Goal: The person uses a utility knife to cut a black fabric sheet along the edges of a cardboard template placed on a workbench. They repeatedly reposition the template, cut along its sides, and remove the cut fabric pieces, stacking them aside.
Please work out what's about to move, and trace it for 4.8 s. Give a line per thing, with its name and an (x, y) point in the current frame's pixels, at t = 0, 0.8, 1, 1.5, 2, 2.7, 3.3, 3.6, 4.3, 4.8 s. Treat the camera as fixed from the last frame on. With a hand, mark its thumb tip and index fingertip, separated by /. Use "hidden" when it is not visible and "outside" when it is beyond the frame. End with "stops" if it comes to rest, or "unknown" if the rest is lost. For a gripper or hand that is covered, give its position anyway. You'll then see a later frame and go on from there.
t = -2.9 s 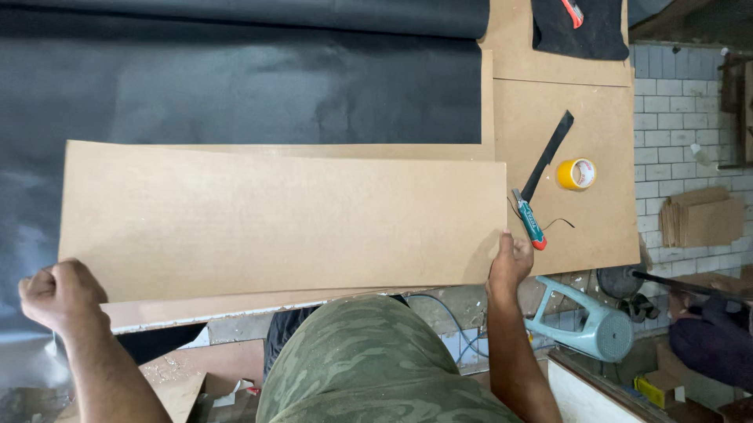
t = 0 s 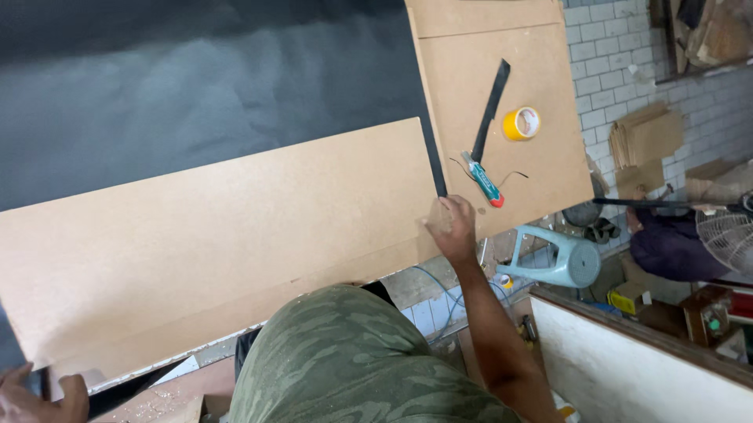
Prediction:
cardboard template: (224, 241) (259, 221) (260, 207) (257, 191) (253, 184) (250, 188) (255, 185) (253, 187) (240, 189) (240, 189)
left hand: (58, 342)/(22, 345) (117, 309)/(100, 312) (117, 299)/(103, 300) (120, 293)/(86, 285) (111, 293)/(76, 287) (73, 316)/(32, 306) (71, 318)/(27, 307) (71, 319)/(28, 312) (69, 323)/(48, 318) (69, 308)/(70, 307)
right hand: (427, 219)/(444, 196) (434, 223)/(446, 192) (434, 210)/(446, 187) (442, 204)/(457, 188) (448, 200)/(454, 192) (439, 201)/(444, 190) (437, 200)/(441, 190) (439, 202)/(443, 193) stops

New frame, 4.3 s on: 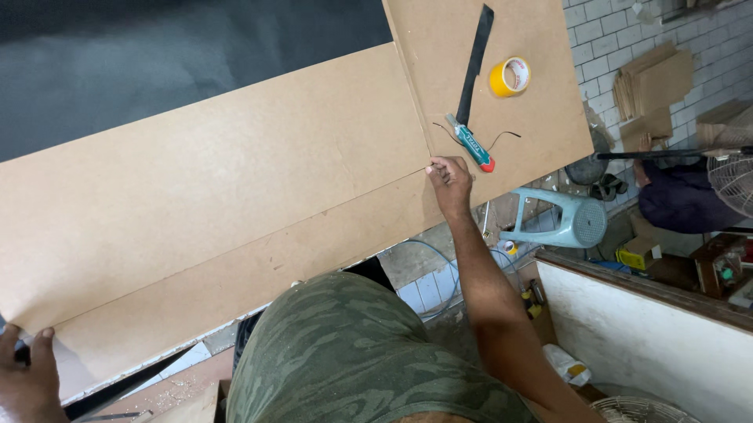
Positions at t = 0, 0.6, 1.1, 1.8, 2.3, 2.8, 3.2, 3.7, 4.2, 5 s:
cardboard template: (212, 174) (212, 174) (209, 177) (216, 194) stops
teal and red utility knife: (472, 145) (472, 145) (472, 145) (478, 140) (139, 117) outside outside (170, 113) (186, 106) (371, 55)
left hand: (51, 327)/(28, 323) (47, 312)/(52, 311) (48, 297)/(54, 302) (40, 339)/outside (98, 219)/outside (59, 234)/outside (59, 241)/(2, 210) (108, 220)/outside (289, 150)/(218, 134) (322, 147)/(254, 118)
right hand: (427, 166)/(431, 156) (428, 169)/(432, 160) (428, 169)/(432, 160) (470, 135)/(465, 129) (95, 141)/(57, 115) outside outside (132, 124)/(101, 123) (171, 108)/(140, 109) (362, 53)/(339, 50)

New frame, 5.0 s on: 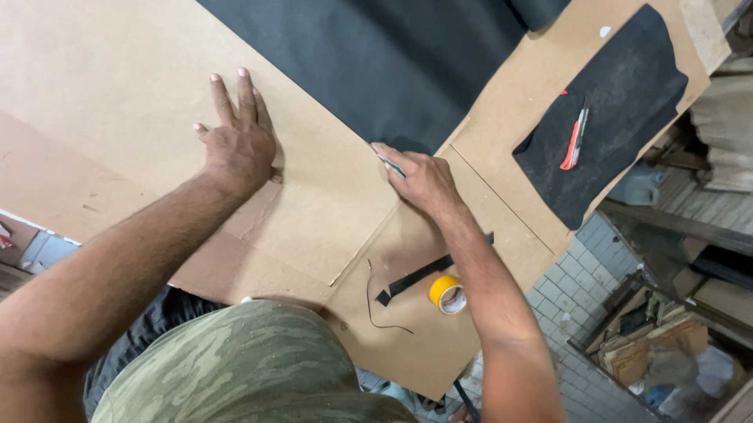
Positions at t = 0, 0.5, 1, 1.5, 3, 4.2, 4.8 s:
teal and red utility knife: (397, 168) (442, 209) (417, 262) (205, 314) outside hidden hidden
left hand: (275, 178)/(255, 93) (283, 181)/(261, 92) (264, 178)/(249, 91) (182, 152)/(197, 105) outside outside outside
right hand: (387, 166)/(375, 143) (437, 209)/(427, 186) (398, 256)/(417, 237) (182, 314)/(206, 300) outside outside outside

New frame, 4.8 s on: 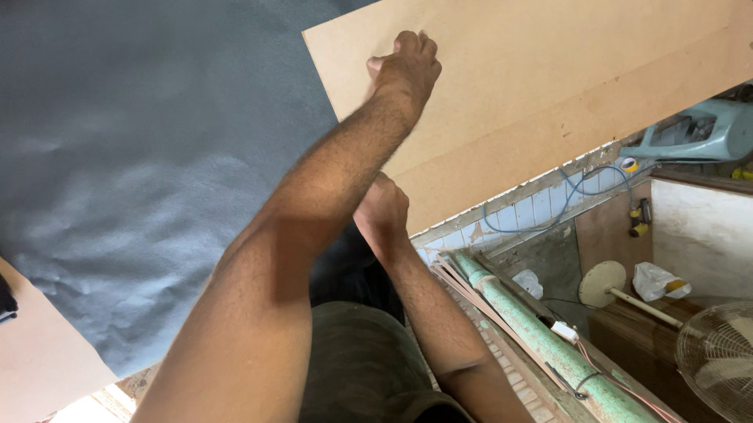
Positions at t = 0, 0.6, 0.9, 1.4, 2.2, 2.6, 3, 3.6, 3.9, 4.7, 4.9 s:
cardboard template: (535, 47) (535, 47) (535, 47) (535, 47) (525, 33) (532, 42) (514, 47) (523, 37) (494, 51) (498, 36) (523, 24)
teal and red utility knife: hidden (374, 221) (374, 214) (510, 191) outside stops
rectangular black fabric piece: hidden hidden hidden hidden hidden hidden (633, 73) outside outside (647, 49) (716, 38)
left hand: (374, 98)/(425, 52) (369, 91)/(422, 52) (371, 94)/(428, 50) (385, 98)/(415, 65) (354, 165)/(327, 166) (372, 160)/(351, 160) (368, 163)/(343, 166) (374, 160)/(334, 160) (369, 163)/(339, 155) (368, 152)/(340, 139) (404, 128)/(370, 119)
right hand: (350, 180)/(354, 171) (375, 225)/(376, 195) (378, 225)/(377, 195) (506, 187)/(518, 171) (714, 20)/(735, 7) outside (751, 4)/(737, 5) outside (687, 75)/(702, 66) outside outside

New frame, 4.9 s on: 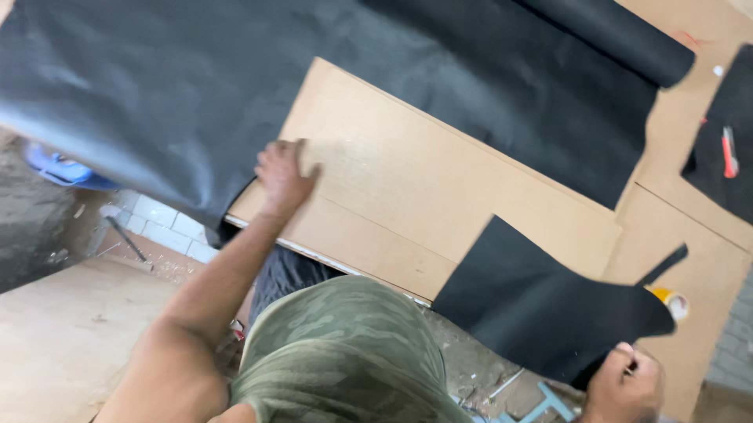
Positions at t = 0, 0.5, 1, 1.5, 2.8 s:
rectangular black fabric piece: (547, 303) (351, 136) outside outside hidden
large black fabric sheet: (282, 47) (282, 47) (282, 47) (282, 47) (153, 83)
left hand: (325, 167)/(308, 139) (330, 97)/(334, 70) outside outside (196, 210)/(211, 217)
right hand: (622, 347)/(619, 352) (263, 192)/(281, 167) (317, 184)/(336, 176) (309, 174)/(331, 169) (257, 295)/(272, 260)

